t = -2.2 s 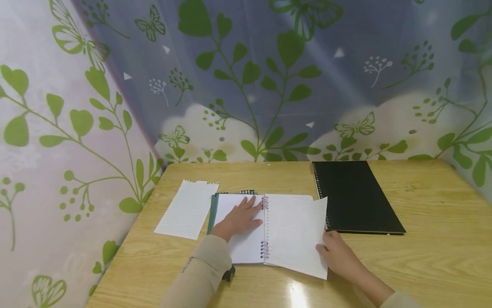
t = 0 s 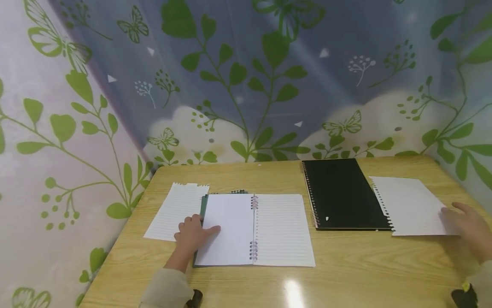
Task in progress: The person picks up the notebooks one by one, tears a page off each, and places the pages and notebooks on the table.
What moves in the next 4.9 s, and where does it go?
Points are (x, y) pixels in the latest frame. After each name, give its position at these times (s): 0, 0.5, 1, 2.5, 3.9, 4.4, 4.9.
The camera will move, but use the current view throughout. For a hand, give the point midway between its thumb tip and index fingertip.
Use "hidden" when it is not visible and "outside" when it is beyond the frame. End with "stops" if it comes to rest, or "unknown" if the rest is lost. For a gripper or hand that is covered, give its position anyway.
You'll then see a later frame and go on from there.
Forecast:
purple spiral notebook: (255, 229) (255, 229) (256, 228) (282, 227) (281, 222) stops
large black spiral notebook: (344, 193) (344, 193) (344, 193) (344, 193) hidden (344, 194) (354, 201)
smaller white lined page: (411, 206) (417, 206) (425, 207) stops
left hand: (211, 221) (208, 213) (211, 199) (275, 225) (304, 199) (317, 200) (325, 213)

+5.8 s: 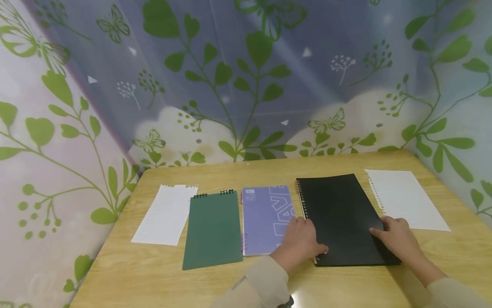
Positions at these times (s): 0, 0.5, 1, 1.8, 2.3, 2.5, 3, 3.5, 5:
large black spiral notebook: (344, 218) (345, 217) (339, 216) (314, 219) (310, 220) (310, 221) (309, 222) (308, 223) hidden
large white lined page: hidden hidden (346, 235) (346, 235) (346, 235) (340, 224) (337, 222) (335, 222) (341, 218)
left hand: (314, 232) (305, 223) (302, 186) (278, 186) (244, 216) (242, 225) (243, 230) (242, 231) unknown
right hand: (369, 221) (371, 218) (346, 182) (302, 192) (356, 205) (353, 206) (356, 200) (356, 192) (355, 196)

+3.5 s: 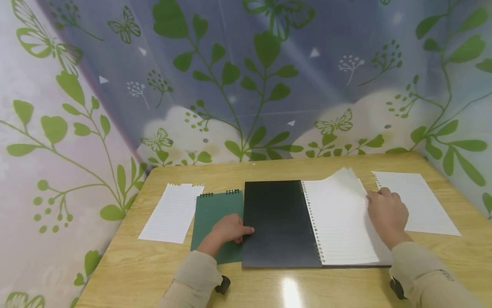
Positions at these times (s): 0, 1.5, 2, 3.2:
large white lined page: (345, 218) (349, 217) (349, 215) (363, 227)
right hand: (363, 194) (362, 198) (363, 204) (379, 219)

